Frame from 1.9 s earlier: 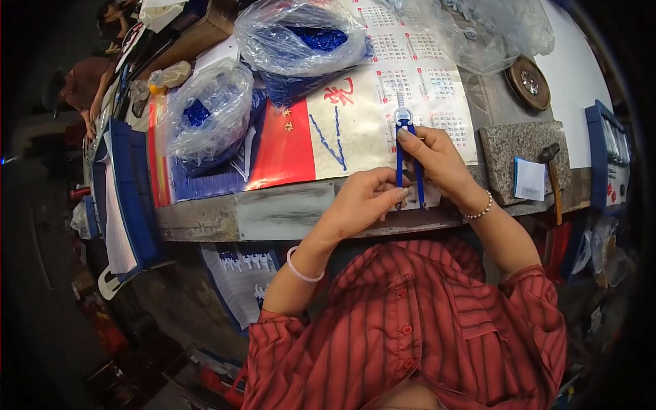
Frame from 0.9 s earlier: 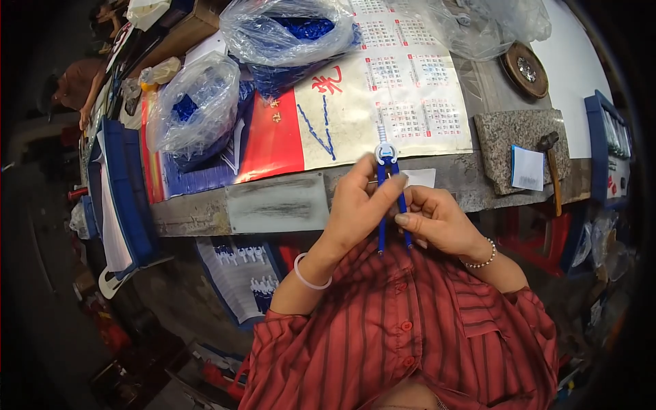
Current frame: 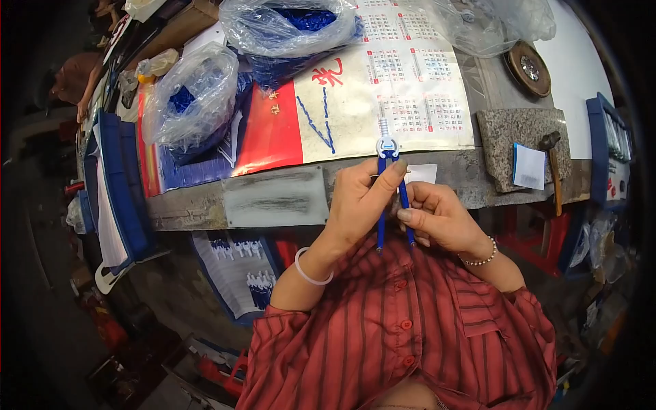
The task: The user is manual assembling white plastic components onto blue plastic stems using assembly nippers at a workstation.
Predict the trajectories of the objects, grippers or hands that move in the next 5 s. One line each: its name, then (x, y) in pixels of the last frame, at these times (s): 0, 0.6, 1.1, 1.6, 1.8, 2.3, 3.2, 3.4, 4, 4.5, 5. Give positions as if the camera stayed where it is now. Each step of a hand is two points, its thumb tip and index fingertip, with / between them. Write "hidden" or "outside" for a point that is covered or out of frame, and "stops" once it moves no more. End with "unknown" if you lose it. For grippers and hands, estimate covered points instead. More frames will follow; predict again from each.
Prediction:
blue drawing compass with white head: (392, 186) (392, 188) (389, 185) (395, 184) (393, 186) (395, 187) (396, 184) (399, 185) (395, 178) (395, 170) (406, 134)
left hand: (401, 170)/(396, 183) (397, 162)/(395, 185) (396, 166)/(392, 180) (399, 168)/(394, 176) (404, 167)/(400, 167) (394, 161)/(391, 191) (404, 161)/(399, 178) (401, 163)/(399, 179) (401, 162)/(402, 170) (399, 160)/(399, 157) (403, 174)/(399, 173)
right hand: (400, 212)/(395, 212) (400, 215)/(396, 215) (399, 213)/(392, 208) (403, 209)/(398, 210) (401, 215)/(398, 215) (400, 217)/(400, 218) (405, 213)/(400, 213) (405, 213)/(402, 213) (403, 208)/(398, 206) (402, 199)/(399, 198) (398, 125)/(402, 141)

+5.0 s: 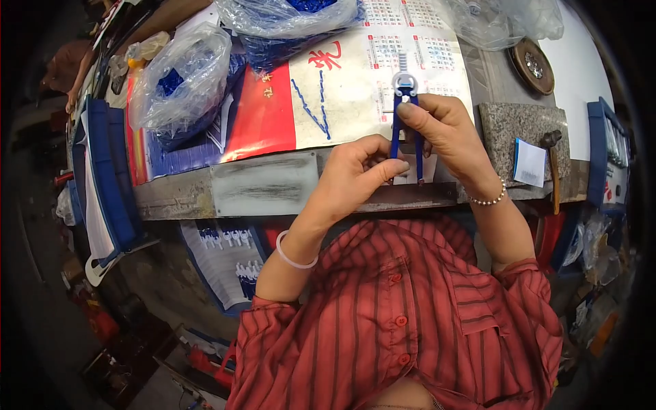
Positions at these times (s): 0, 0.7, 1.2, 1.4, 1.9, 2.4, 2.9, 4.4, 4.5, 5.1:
blue drawing compass with white head: (407, 121) (397, 121) (398, 122) (398, 121) (399, 120) (399, 119) (399, 120) (404, 126) (405, 125) (402, 183)
left hand: (402, 163)/(398, 162) (392, 160)/(385, 153) (392, 160)/(386, 153) (392, 161)/(385, 154) (391, 160)/(385, 154) (391, 159)/(386, 152) (390, 159)/(385, 151) (396, 170)/(387, 165) (398, 174)/(389, 170) (396, 240)/(394, 232)
right hand: (400, 111)/(403, 128) (390, 111)/(391, 115) (387, 113)/(390, 113) (389, 116)/(390, 110) (390, 107)/(391, 116) (389, 105)/(390, 114) (388, 107)/(390, 115) (404, 123)/(404, 114) (410, 128)/(409, 112) (405, 227)/(397, 213)

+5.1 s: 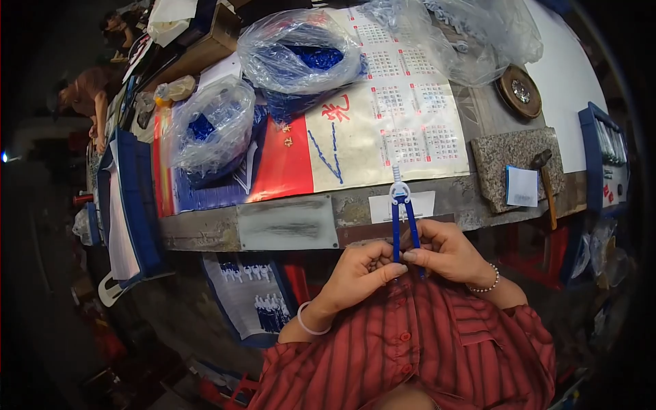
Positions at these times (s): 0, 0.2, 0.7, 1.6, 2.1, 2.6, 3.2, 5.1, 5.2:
blue drawing compass with white head: (404, 219) (398, 224) (384, 230) (357, 243) (355, 247) (346, 244) (351, 248) (343, 242) (345, 238)
left hand: (401, 268)/(399, 262) (398, 270)/(396, 264) (387, 275)/(386, 271) (357, 257)/(354, 266) (352, 261)/(355, 270) (339, 254)/(346, 266) (349, 258)/(354, 269) (341, 250)/(347, 263) (338, 248)/(347, 260)
right hand: (408, 256)/(400, 245) (403, 259)/(396, 247) (390, 251)/(383, 250) (361, 251)/(360, 256) (361, 264)/(363, 267) (361, 274)/(360, 275) (357, 252)/(360, 261) (358, 264)/(361, 265) (359, 265)/(362, 265)

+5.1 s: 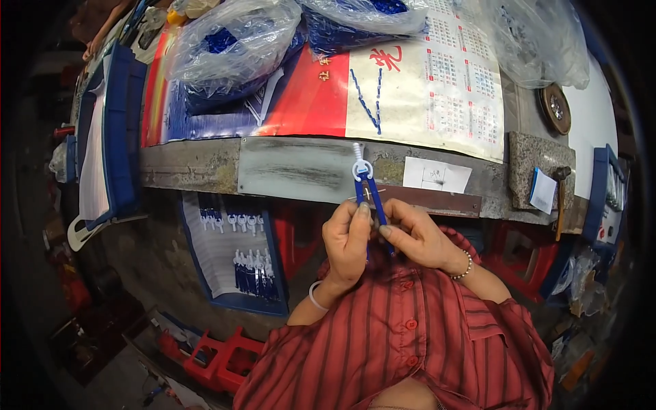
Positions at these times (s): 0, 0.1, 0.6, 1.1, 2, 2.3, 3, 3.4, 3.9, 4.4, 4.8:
blue drawing compass with white head: (369, 200) (372, 196) (377, 200) (372, 219) (398, 209) (378, 209) (354, 201) (248, 236) (224, 222) (228, 207) hidden
blue drawing compass with white head: hidden hidden hidden hidden hidden hidden hidden hidden hidden (238, 212) (205, 255)
left hand: (365, 208)/(368, 225) (363, 205)/(367, 222) (372, 211)/(376, 221) (353, 221)/(341, 193) (379, 223)/(382, 223) (365, 219)/(369, 223) (327, 237)/(323, 204) (238, 247)/(225, 234) (216, 230)/(215, 225) (229, 224)/(226, 220) (190, 261)/(184, 255)
right hand: (383, 228)/(384, 230) (383, 230)/(384, 230) (385, 205)/(384, 215) (391, 230)/(390, 219) (382, 197)/(379, 204) (383, 217)/(381, 206) (394, 169)/(389, 168) (311, 248)/(301, 226) (427, 334)/(417, 328) (472, 358)/(469, 349) (479, 366)/(459, 356)

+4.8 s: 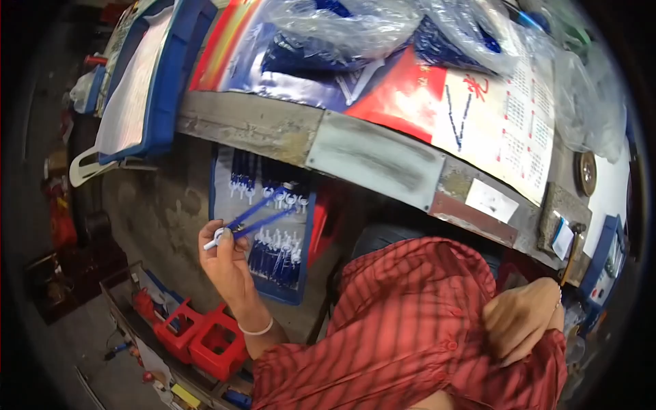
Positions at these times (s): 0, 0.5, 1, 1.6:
blue drawing compass with white head: (247, 221) (524, 172) (510, 166) (507, 167)
left hand: (228, 224)/(222, 216) (512, 167)/(506, 120) (489, 195)/(488, 188) (487, 197)/(484, 187)
right hand: (508, 369)/(493, 359) (521, 185)/(517, 169) (510, 173)/(506, 163) (506, 175)/(503, 166)

